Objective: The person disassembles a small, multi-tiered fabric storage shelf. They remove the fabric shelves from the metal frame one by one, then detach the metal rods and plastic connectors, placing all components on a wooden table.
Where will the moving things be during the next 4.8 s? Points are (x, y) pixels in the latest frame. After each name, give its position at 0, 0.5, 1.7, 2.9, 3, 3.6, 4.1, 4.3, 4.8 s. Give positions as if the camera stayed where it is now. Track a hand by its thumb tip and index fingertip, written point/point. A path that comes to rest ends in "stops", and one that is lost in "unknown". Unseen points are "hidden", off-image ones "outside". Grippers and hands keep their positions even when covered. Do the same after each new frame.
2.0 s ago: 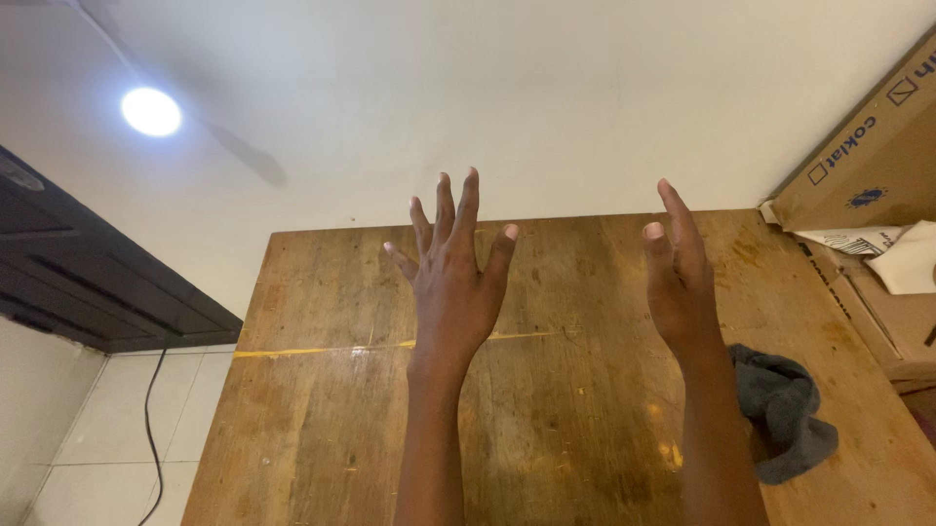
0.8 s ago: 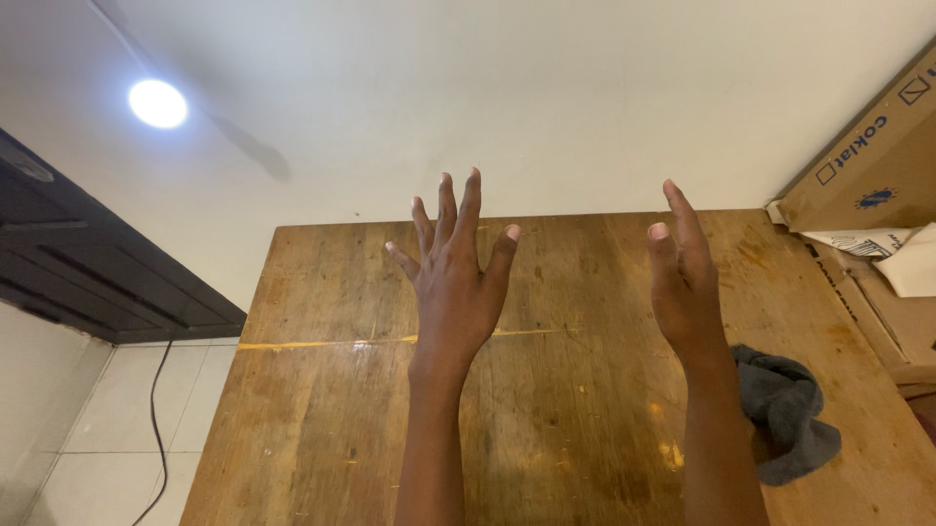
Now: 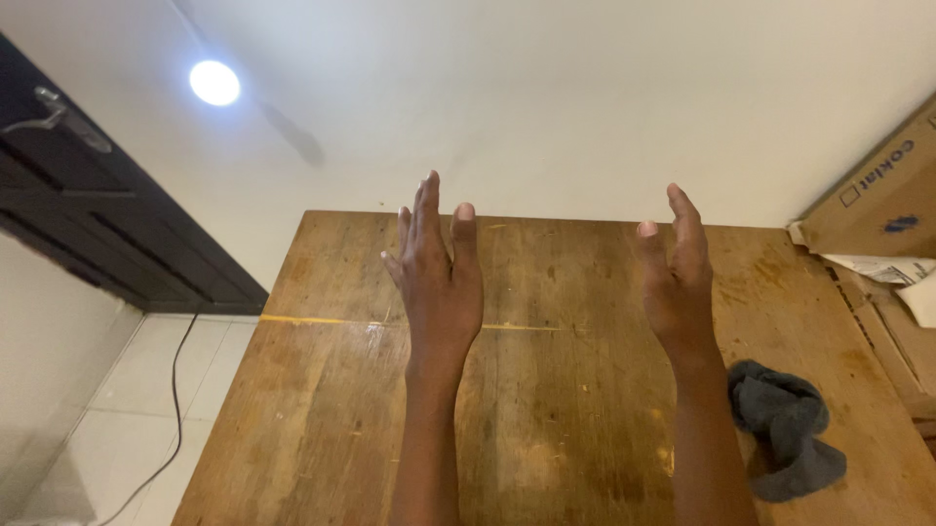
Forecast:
left hand: (469, 207)/(431, 179) (186, 330)/(145, 292) unknown
right hand: (643, 221)/(674, 187) (416, 253)/(422, 199) outside unknown

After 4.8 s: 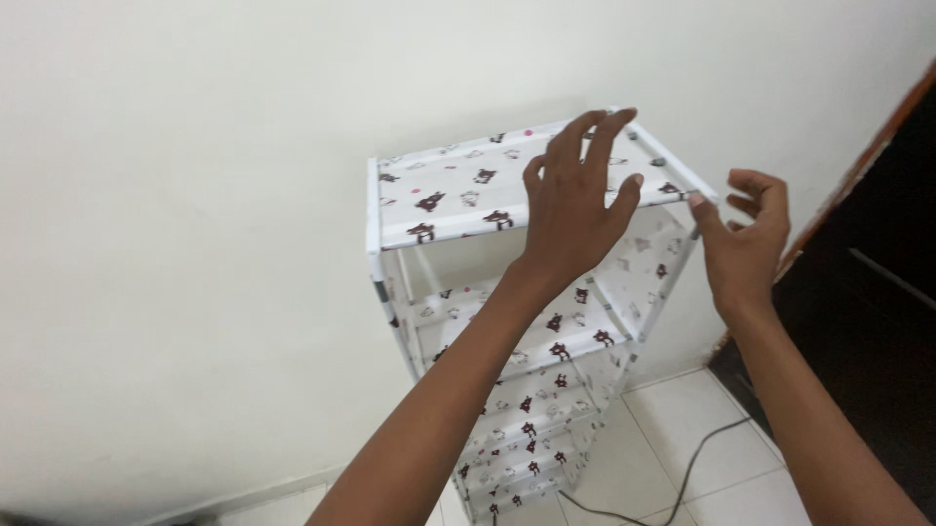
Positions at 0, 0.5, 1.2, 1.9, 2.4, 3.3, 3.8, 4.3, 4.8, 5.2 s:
bear-print fabric shelf tier with white plastic ends: (519, 178) (502, 172) (490, 172) (505, 157) (498, 176) (454, 217) (433, 204) (468, 210) (536, 236) (494, 202)
multi-tier fabric rack with metal poles: (526, 362) (517, 363) (521, 351) (526, 348) (533, 349) (548, 326) (552, 318) (559, 317) (591, 313) (591, 313)
left hand: (637, 181)/(628, 110) (710, 206)/(735, 195) (690, 178)/(686, 183) (724, 106)/(726, 114) (710, 195)/(717, 173) (617, 99)/(592, 109) (602, 97)/(583, 98) (618, 62)/(603, 74) (575, 80)/(560, 78) (392, 167)/(371, 167)
right hand: (696, 202)/(730, 182) (702, 218)/(697, 214) (698, 217)/(684, 225) (695, 209)/(682, 214) (690, 222)/(676, 225) (617, 126)/(605, 120) (600, 126)/(589, 122) (591, 124)/(576, 131) (607, 92)/(594, 87) (576, 86)/(569, 97)

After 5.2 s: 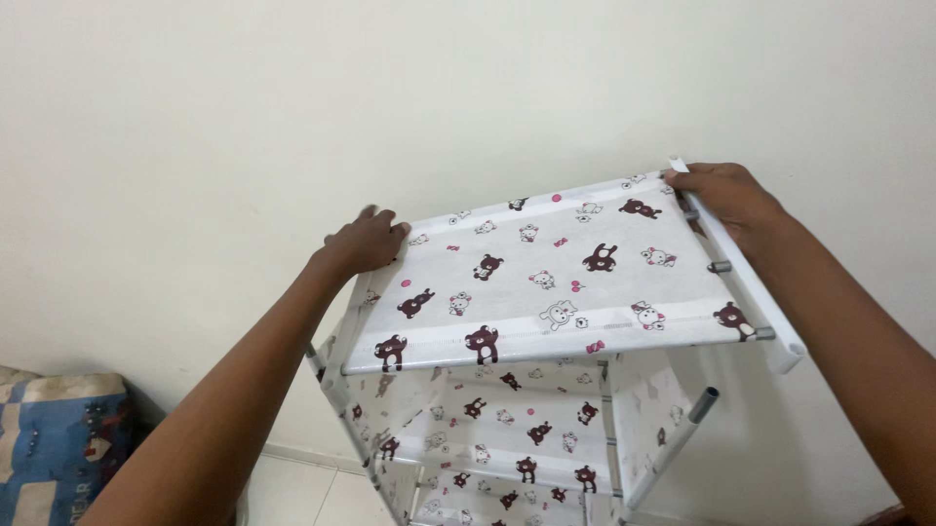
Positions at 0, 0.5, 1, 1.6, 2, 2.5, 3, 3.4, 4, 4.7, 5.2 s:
bear-print fabric shelf tier with white plastic ends: (544, 278) (539, 263) (507, 314) (494, 295) (499, 268) (510, 264) (516, 266) (509, 270) (502, 275) (511, 270) (534, 267)
multi-tier fabric rack with metal poles: (497, 446) (489, 441) (468, 441) (458, 432) (454, 435) (452, 431) (454, 433) (447, 431) (441, 425) (449, 430) (432, 433)
left hand: (406, 226)/(393, 217) (384, 211)/(394, 237) (389, 200)/(407, 225) (387, 206)/(404, 206) (393, 219)/(405, 220) (389, 218)/(399, 220) (393, 221)/(403, 219) (393, 208)/(404, 199) (378, 185)/(396, 202) (375, 189)/(381, 218) (321, 201)/(324, 211)
right hand: (669, 174)/(660, 183) (644, 173)/(669, 163) (373, 196)/(411, 218) (369, 188)/(398, 202) (367, 194)/(396, 201) (370, 198)/(397, 200) (370, 196)/(401, 206) (369, 188)/(399, 202) (368, 177)/(391, 198) (395, 168)/(422, 185) (397, 208)/(426, 207)

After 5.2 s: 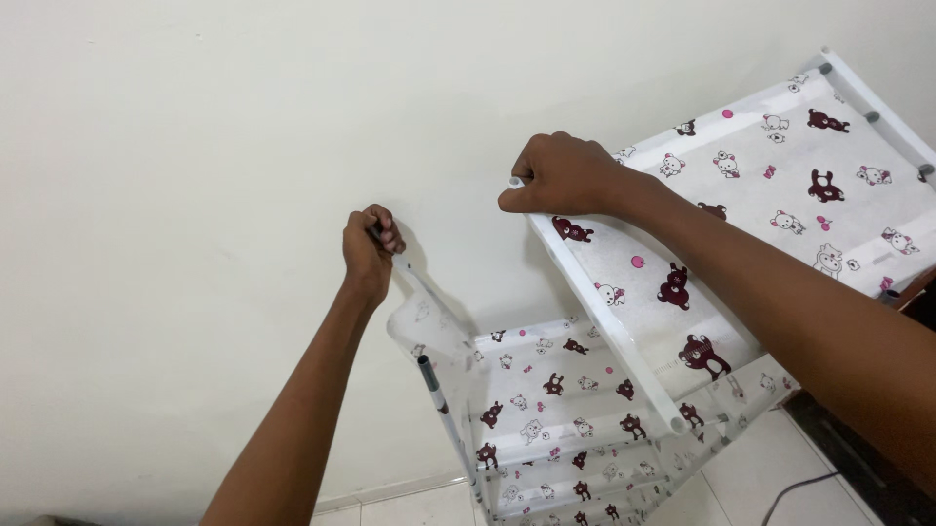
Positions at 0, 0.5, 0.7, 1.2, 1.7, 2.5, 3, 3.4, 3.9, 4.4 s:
bear-print fabric shelf tier with white plastic ends: (746, 226) (737, 236) (735, 238) (732, 244) (731, 246) (719, 245) (682, 238) (731, 213) outside hidden
multi-tier fabric rack with metal poles: (570, 438) (547, 439) (545, 441) (549, 441) (554, 439) (556, 453) stops
left hand: (372, 217)/(380, 229) (348, 211)/(358, 210) (353, 214)/(362, 210) (364, 204)/(380, 209) (375, 198)/(396, 211) (514, 242)/(519, 262) (541, 237)/(553, 240) (574, 192)/(590, 200) outside outside
right hand: (516, 201)/(564, 191) (511, 211)/(556, 204) (511, 213)/(560, 201) (508, 220)/(557, 206) (509, 219)/(557, 205) (501, 201)/(538, 205) (695, 143)/(725, 81) outside outside unknown

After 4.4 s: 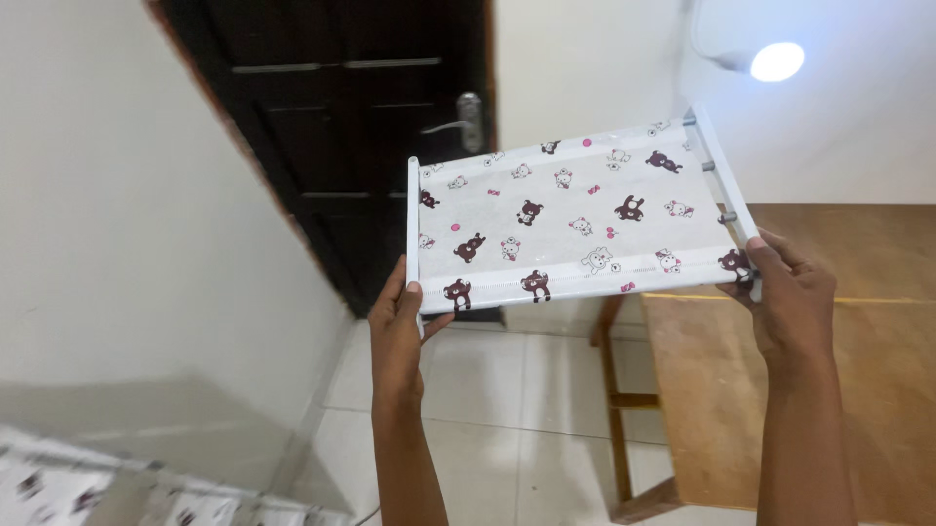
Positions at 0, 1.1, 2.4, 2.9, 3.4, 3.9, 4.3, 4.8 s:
bear-print fabric shelf tier with white plastic ends: (563, 216) outside outside (923, 322) outside outside outside outside
left hand: (413, 286)/(414, 261) (863, 287)/(843, 270) (863, 308)/(831, 293) (820, 306)/(791, 302) outside outside outside outside
right hand: (754, 241)/(744, 234) outside outside outside outside outside outside outside

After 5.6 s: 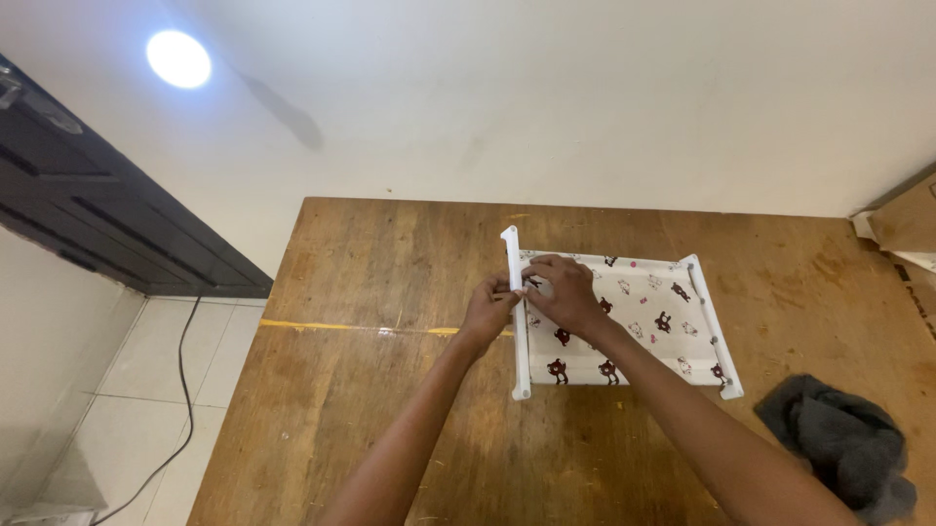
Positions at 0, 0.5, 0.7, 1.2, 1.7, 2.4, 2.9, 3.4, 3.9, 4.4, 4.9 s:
bear-print fabric shelf tier with white plastic ends: (617, 321) (607, 327) (605, 339) (593, 324) (591, 322) (595, 333) (596, 329) (605, 340) (607, 338) (605, 313) (597, 313)
left hand: (520, 293)/(519, 284) (517, 285)/(513, 279) (517, 285)/(512, 283) (519, 285)/(516, 282) (518, 282)/(516, 280) (525, 301)/(519, 294) (524, 299)/(516, 292) (522, 296)/(506, 288) (497, 312)/(497, 310) (510, 312)/(508, 305) (521, 321)/(519, 318)
right hand: (525, 289)/(527, 274) (519, 289)/(517, 284) (518, 289)/(520, 286) (511, 289)/(516, 286) (513, 289)/(516, 284) (515, 303)/(514, 296) (512, 301)/(514, 296) (521, 297)/(516, 290) (511, 295)/(515, 274) (516, 317)/(516, 310) (518, 321)/(515, 317)

